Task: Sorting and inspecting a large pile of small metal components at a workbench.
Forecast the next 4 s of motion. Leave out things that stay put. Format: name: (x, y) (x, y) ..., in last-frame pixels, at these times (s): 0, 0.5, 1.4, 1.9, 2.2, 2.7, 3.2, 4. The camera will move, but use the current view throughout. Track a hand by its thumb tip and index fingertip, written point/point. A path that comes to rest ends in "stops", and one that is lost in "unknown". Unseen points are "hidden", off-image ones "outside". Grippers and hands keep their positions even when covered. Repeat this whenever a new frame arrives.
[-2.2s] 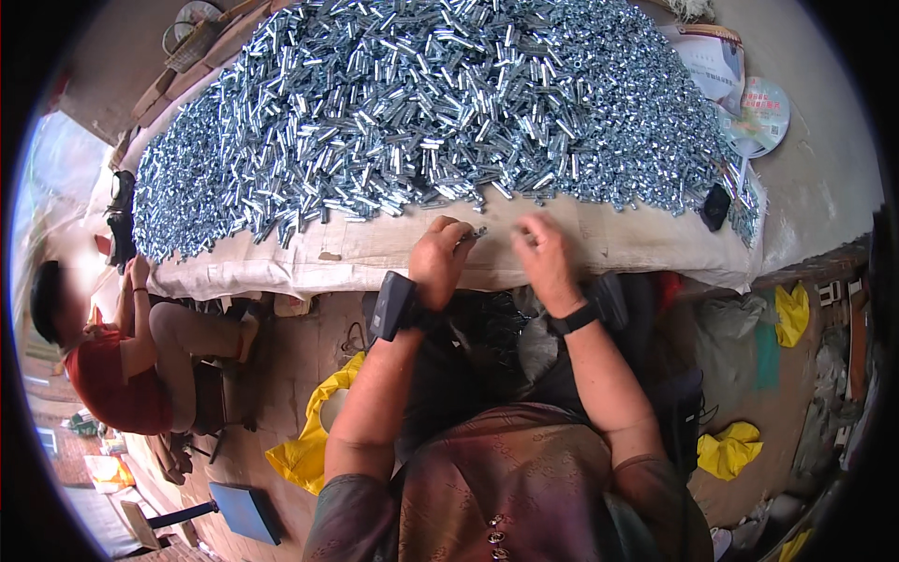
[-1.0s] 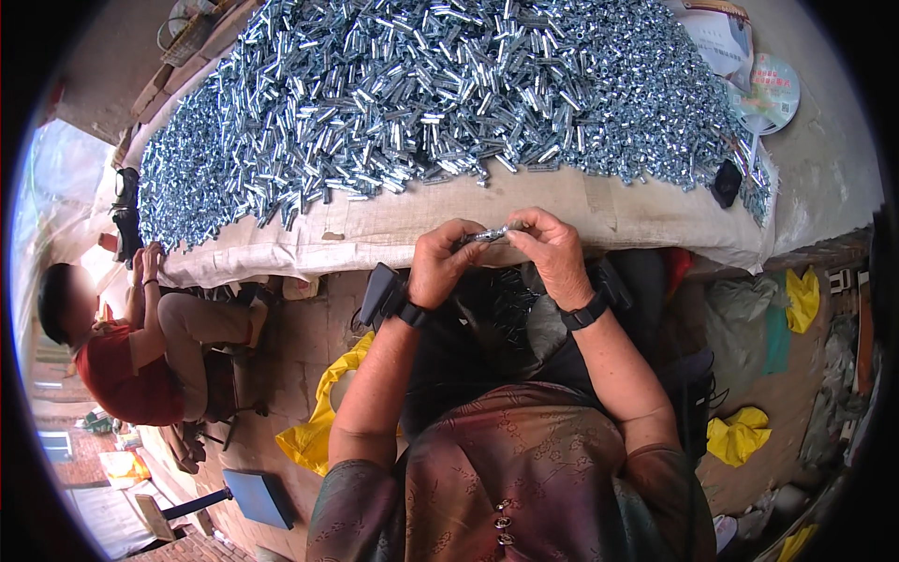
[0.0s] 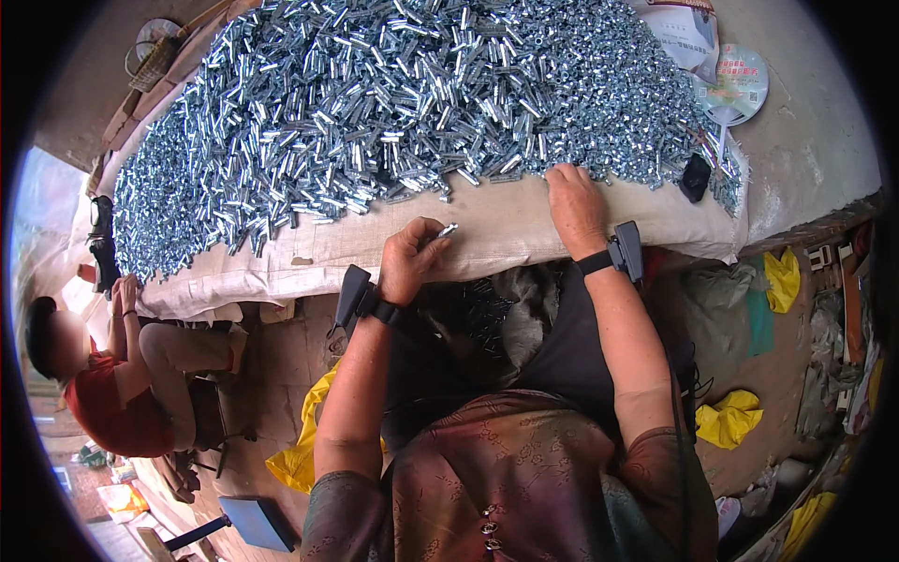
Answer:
silver metal sleeve: (447, 230) (453, 238) (456, 247) (461, 254) (464, 264) hidden hidden hidden
small metal nut: hidden (504, 217) (499, 237) (478, 249) (479, 259) hidden hidden hidden
left hand: (448, 244)/(444, 235) (453, 249)/(451, 242) (457, 258)/(454, 248) (461, 265)/(458, 257) (460, 272)/(458, 263) (421, 204)/(423, 194) (421, 192)/(421, 178) (433, 238)/(434, 234)
right hand: (555, 186)/(553, 178) (503, 227)/(503, 213) (495, 250)/(496, 239) (483, 254)/(480, 244) (483, 265)/(484, 257) (582, 187)/(588, 171) (559, 193)/(558, 182) (471, 251)/(471, 238)

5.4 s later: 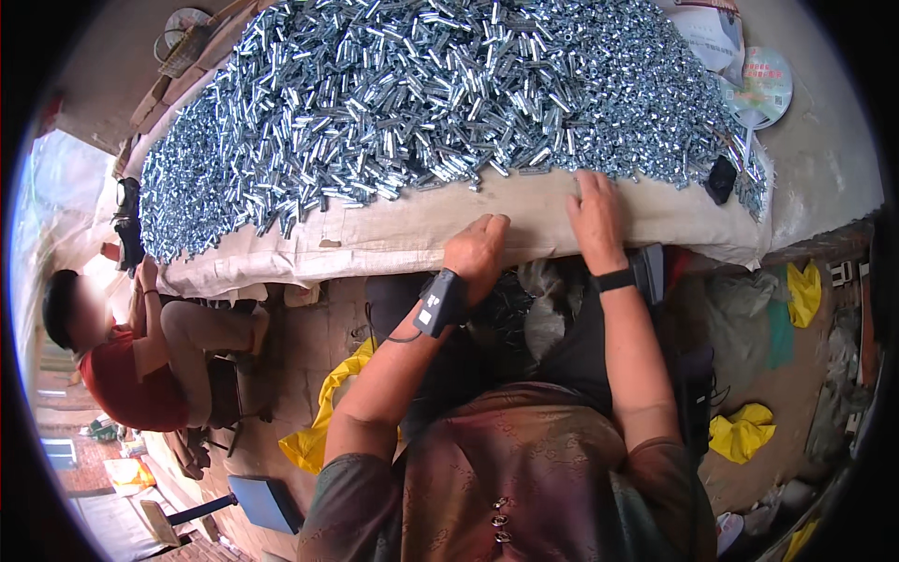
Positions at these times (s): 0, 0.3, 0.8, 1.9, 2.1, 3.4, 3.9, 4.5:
left hand: (500, 237)/(503, 225) (436, 183)/(443, 174) (455, 209)/(456, 202) (486, 244)/(490, 233) (488, 247)/(496, 237) (466, 244)/(467, 232) (474, 235)/(475, 228) (455, 226)/(458, 219)
right hand: (573, 196)/(577, 178) (577, 183)/(577, 175) (535, 209)/(533, 197) (508, 240)/(505, 228) (552, 196)/(551, 181) (493, 240)/(492, 226) (492, 242)/(493, 228) (531, 193)/(527, 182)

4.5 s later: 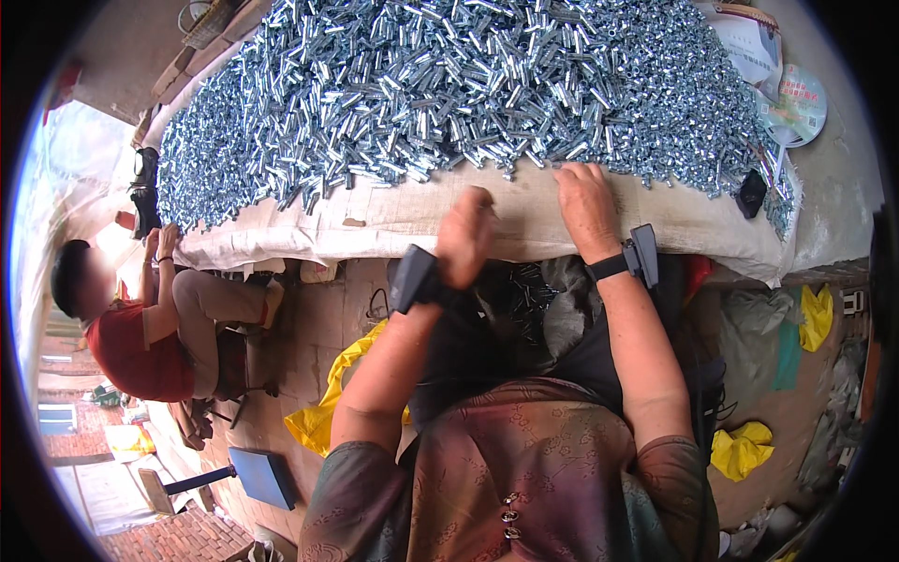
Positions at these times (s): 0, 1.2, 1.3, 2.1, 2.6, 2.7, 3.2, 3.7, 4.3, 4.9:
silver metal sleeve: hidden hidden hidden hidden hidden hidden hidden (527, 194) (521, 223) (523, 233)
left hand: (486, 213)/(489, 206) (482, 214)/(484, 208) (483, 215)/(485, 209) (516, 241)/(517, 225) (542, 182)/(540, 168) (549, 165)/(545, 152) (550, 169)/(546, 165) (512, 201)/(517, 190) (510, 232)/(511, 225) (506, 237)/(507, 230)
right hand: (565, 186)/(562, 175) (515, 233)/(516, 218) (514, 233)/(516, 218) (561, 212)/(563, 198) (597, 175)/(592, 167) (593, 174)/(591, 169) (585, 177)/(584, 176) (574, 191)/(576, 182) (542, 225)/(539, 213) (539, 236)/(541, 226)

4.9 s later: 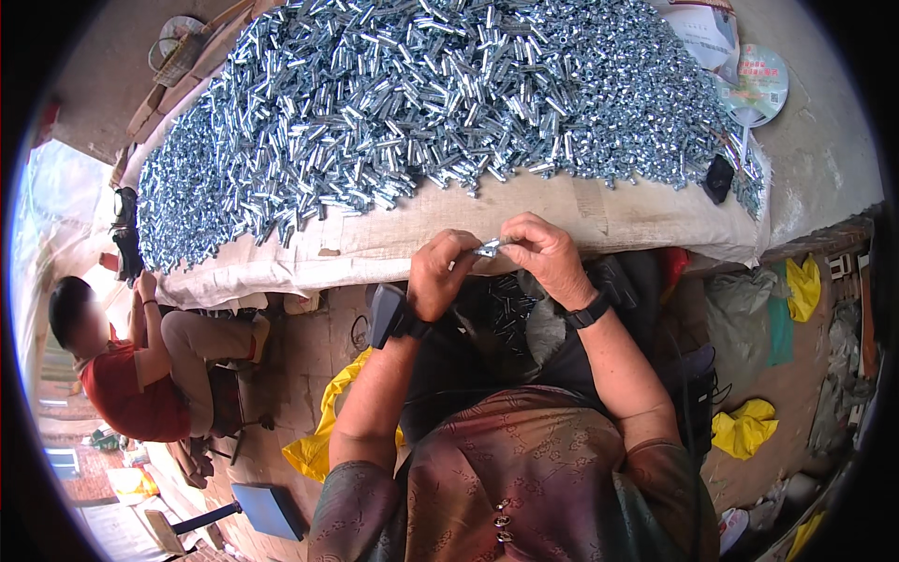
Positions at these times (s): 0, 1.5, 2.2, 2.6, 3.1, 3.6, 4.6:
silver metal sleeves: hidden (477, 239) (473, 233) (478, 237) (484, 239) (482, 278) (479, 240)
left hand: (472, 255)/(473, 247) (473, 242)/(475, 233) (462, 229)/(467, 229) (463, 231)/(469, 233) (470, 238)/(475, 235) (477, 270)/(479, 266) (461, 232)/(462, 234)
right hand: (504, 250)/(505, 239) (509, 230)/(508, 219) (556, 197)/(550, 187) (505, 237)/(502, 227) (501, 240)/(500, 229) (571, 205)/(576, 188) (493, 248)/(492, 230)

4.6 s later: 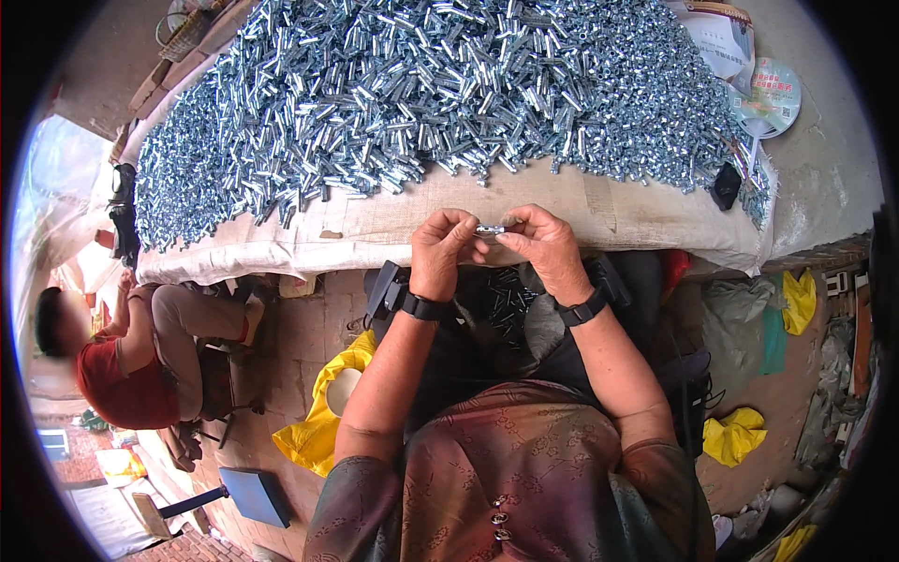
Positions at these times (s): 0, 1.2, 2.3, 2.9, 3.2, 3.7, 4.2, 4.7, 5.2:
silver metal sleeve: hidden hidden (455, 184) (476, 225) (476, 222) hidden hidden hidden hidden
small metal nut: hidden hidden (512, 202) (488, 226) (489, 224) hidden hidden hidden hidden
left hand: (472, 219)/(473, 222) (512, 232)/(510, 227) (465, 193)/(465, 179) (461, 217)/(465, 219) (458, 216)/(464, 217) (489, 232)/(485, 222) (476, 202)/(480, 195) (501, 156)/(497, 140) (496, 177)/(493, 180)
right hand: (503, 237)/(503, 220) (548, 200)/(550, 183) (514, 210)/(513, 198) (490, 234)/(489, 221) (493, 230)/(490, 219) (503, 240)/(502, 227) (588, 180)/(590, 162) (598, 177)/(594, 159) (581, 177)/(579, 162)

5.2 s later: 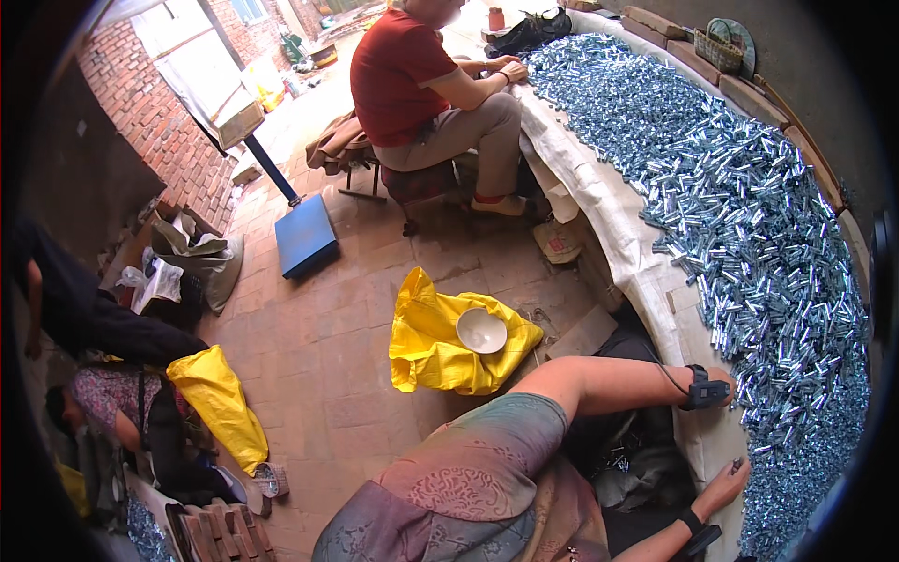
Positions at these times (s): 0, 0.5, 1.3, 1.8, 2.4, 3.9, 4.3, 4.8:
silver metal sleeve: hidden hidden hidden hidden hidden (707, 421) (708, 424) (684, 444)
left hand: (717, 402)/(713, 400) (714, 404)/(720, 399) (697, 425)/(701, 422) (709, 420)/(710, 419) (697, 435)/(699, 433) (698, 416)/(709, 414) (703, 419)/(705, 419) (682, 434)/(690, 431)
right hand: (733, 465)/(742, 458) (729, 458)/(735, 450) (706, 444)/(712, 438) (710, 442)/(718, 437) (714, 457)/(725, 451) (707, 436)/(711, 433) (710, 440)/(715, 434) (685, 458)/(690, 452)

